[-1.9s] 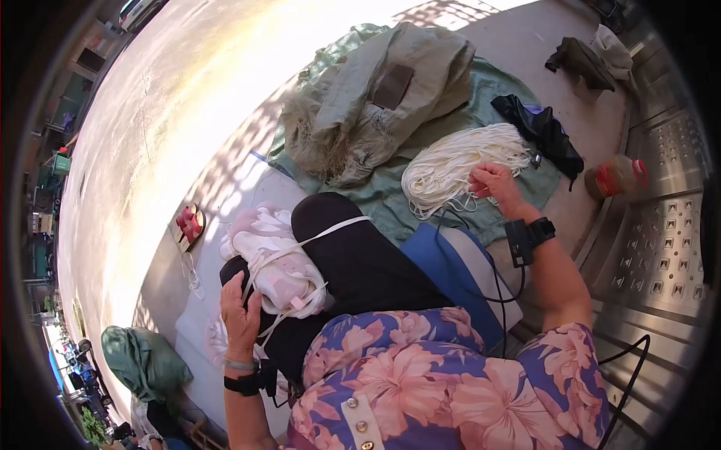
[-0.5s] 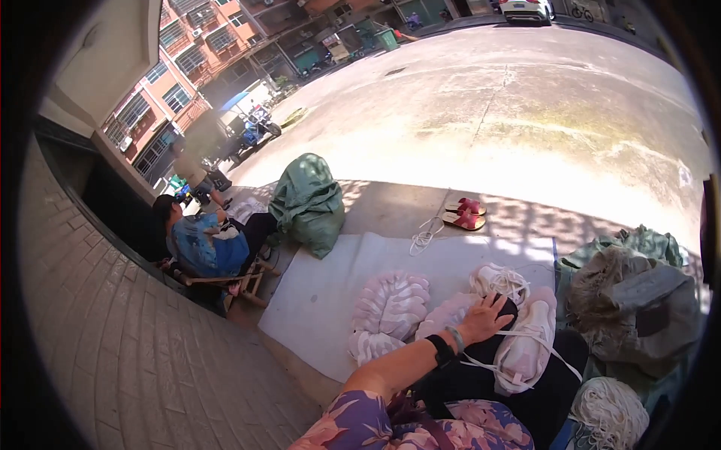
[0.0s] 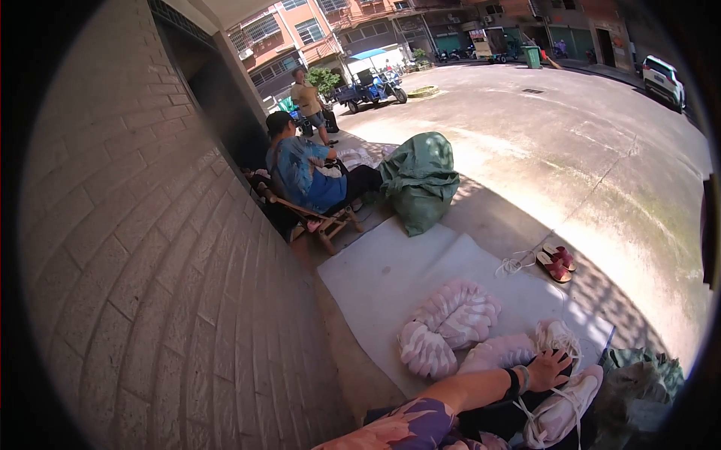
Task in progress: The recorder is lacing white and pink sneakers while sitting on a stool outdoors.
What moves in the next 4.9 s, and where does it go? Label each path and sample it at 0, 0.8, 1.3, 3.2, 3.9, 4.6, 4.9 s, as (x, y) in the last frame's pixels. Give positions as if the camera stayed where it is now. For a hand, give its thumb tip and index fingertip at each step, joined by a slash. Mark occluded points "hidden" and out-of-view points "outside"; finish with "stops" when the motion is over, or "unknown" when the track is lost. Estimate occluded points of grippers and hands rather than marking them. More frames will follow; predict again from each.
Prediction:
left hand: (562, 379)/(570, 357) (562, 385)/(571, 360) (561, 384)/(571, 359) (560, 376)/(571, 353) (554, 398)/(568, 393) (543, 395)/(544, 395) (550, 400)/(549, 399)
right hand: (624, 398)/(622, 399) (616, 386)/(614, 386) (615, 382)/(614, 380) (606, 428)/(612, 422) (574, 430)/(581, 420) (560, 444)/(563, 443) (567, 446)/(571, 443)

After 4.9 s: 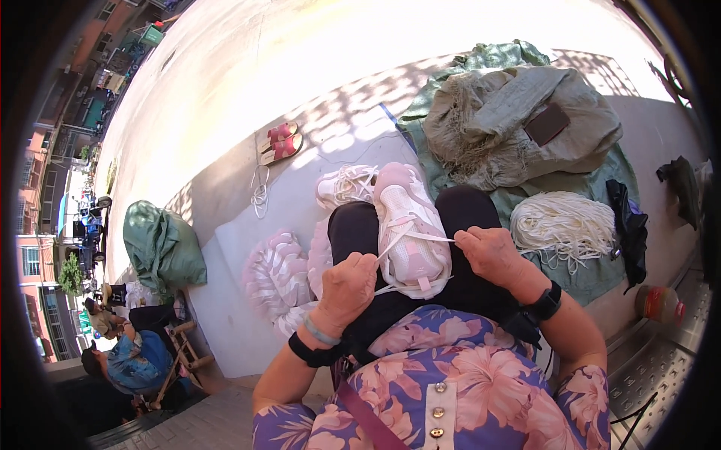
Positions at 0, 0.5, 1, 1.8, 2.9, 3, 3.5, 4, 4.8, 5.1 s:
white shoelace: (410, 232) (425, 275) (409, 278) (399, 230) (406, 227) (408, 224) (405, 220) stops
left hand: (377, 267)/(374, 269) (435, 337)/(429, 331) (411, 339)/(404, 332) (264, 288)/(266, 286) (378, 252)/(379, 264) (383, 236)/(385, 248) (361, 221)/(357, 235) (363, 223)/(367, 231) (376, 227)/(373, 224) (377, 227)/(374, 221)
right hand: (466, 248)/(464, 243) (418, 233)/(413, 225) (389, 233)/(386, 233) (595, 215)/(597, 217) (449, 233)/(448, 241) (436, 217)/(436, 225) (436, 205)/(438, 213) (431, 208)/(433, 215) (422, 218)/(432, 215) (424, 220)/(436, 215)

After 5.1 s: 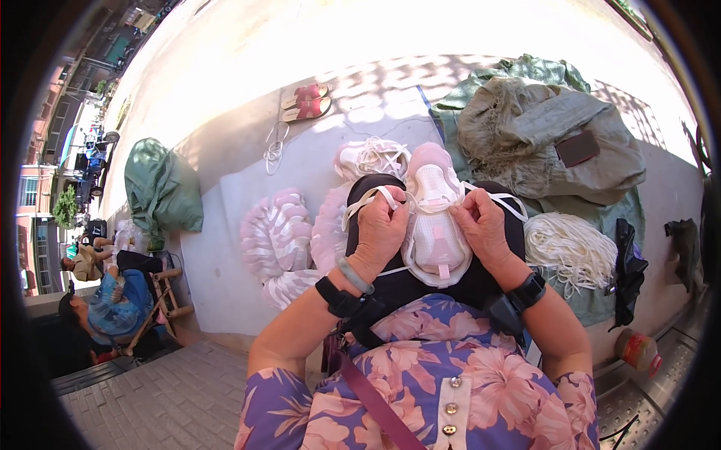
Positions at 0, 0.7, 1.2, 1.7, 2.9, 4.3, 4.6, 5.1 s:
white and pink sneaker: (435, 216) (437, 217) (437, 215) (434, 215) (433, 219) (433, 227) (418, 217) (430, 217)
white shoelace: (435, 204) (437, 204) (431, 204) (430, 204) (442, 215) (451, 212) (427, 212) (440, 209)
left hand: (403, 205)/(401, 199) (409, 219)/(392, 210) (416, 236)/(409, 203) (409, 229)/(412, 208) (410, 210)/(416, 190) (434, 200)/(427, 215) (409, 203)/(409, 212) (415, 219)/(412, 213)
right hand: (452, 209)/(464, 207) (462, 206)/(468, 203) (425, 220)/(427, 218) (418, 223)/(422, 218) (521, 243)/(523, 233) (502, 239)/(507, 250) (523, 271)/(526, 280) (493, 252)/(509, 229)

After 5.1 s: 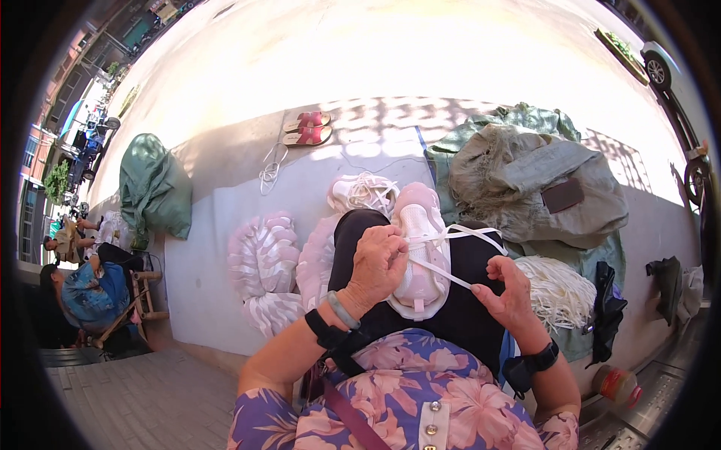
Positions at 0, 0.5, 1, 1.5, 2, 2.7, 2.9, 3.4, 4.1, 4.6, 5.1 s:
white shoelace: (428, 245) (434, 236) (436, 236) (436, 238) (396, 253) (425, 247) (426, 251) (425, 250) (422, 257) stops
left hand: (404, 253)/(402, 246) (421, 254)/(420, 247) (425, 261)/(424, 250) (422, 260)/(420, 251) (233, 306)/(231, 304) (409, 267)/(416, 244) (408, 270)/(412, 243) (411, 269)/(408, 242) (395, 289)/(388, 287) (364, 316)/(353, 316) (347, 278)/(342, 277)
right hand: (475, 288)/(491, 267) (438, 272)/(442, 244) (443, 265)/(441, 253) (443, 266)/(444, 245) (440, 277)/(455, 242) (441, 240)/(440, 232) (438, 245)/(438, 245) (434, 242)/(439, 252) (433, 238)/(443, 248) (441, 237)/(438, 241) (453, 278)/(458, 266)

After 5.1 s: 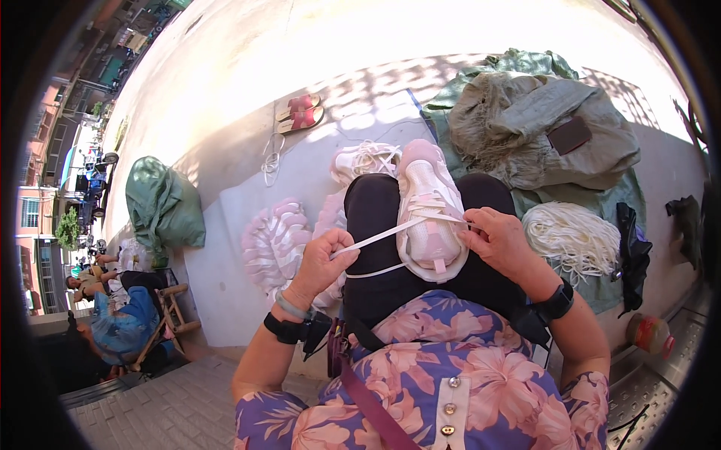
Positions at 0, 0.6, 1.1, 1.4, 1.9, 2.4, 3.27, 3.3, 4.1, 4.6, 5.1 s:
white shoelace: (426, 215) (429, 211) (432, 212) (431, 211) (434, 208) (436, 209) (436, 206) (435, 206) (429, 200) (428, 203) (423, 201)
left hand: (356, 250)/(350, 250) (282, 259)/(280, 256) (245, 254)/(253, 267) (381, 238)/(380, 256) (386, 194)/(396, 204) (379, 210)/(386, 218) (401, 207)/(399, 211) (401, 207)/(399, 211) (407, 206)/(404, 207) (420, 238)/(400, 218) (411, 241)/(404, 241)
right hand: (465, 233)/(468, 219) (562, 221)/(561, 219) (605, 224)/(600, 234) (496, 230)/(488, 236) (463, 208)/(461, 208) (466, 210)/(467, 206) (462, 218)/(469, 217) (463, 219)/(469, 217) (434, 227)/(430, 217) (434, 229)/(431, 223) (426, 231)/(420, 217)

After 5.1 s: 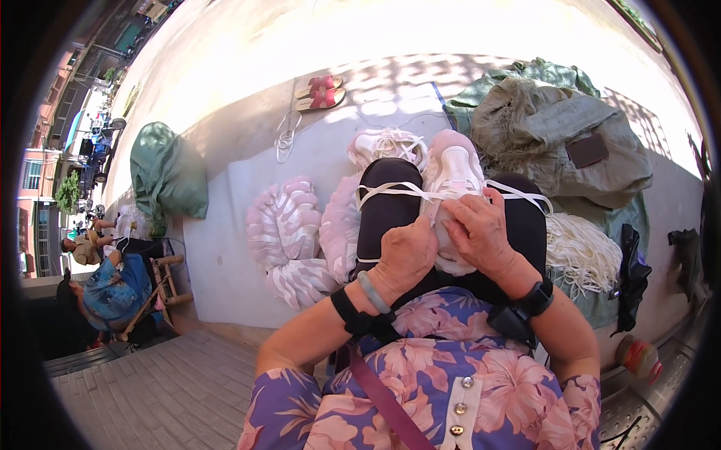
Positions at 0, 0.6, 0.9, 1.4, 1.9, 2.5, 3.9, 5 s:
white shoelace: (451, 192) (451, 189) (451, 189) (449, 188) (457, 205) (456, 202) (468, 198) (472, 199)
left hand: (433, 231)/(427, 230) (432, 228)/(422, 206) (429, 227)/(424, 192) (425, 220)/(429, 195) (427, 228)/(430, 201) (434, 214)/(415, 182) (459, 217)/(463, 203) (459, 224)/(468, 206)
right hand: (451, 222)/(447, 208) (441, 215)/(442, 204) (439, 214)/(440, 205) (437, 211)/(436, 206) (578, 256)/(580, 259) (524, 235)/(526, 225) (478, 223)/(476, 209) (481, 219)/(478, 211)

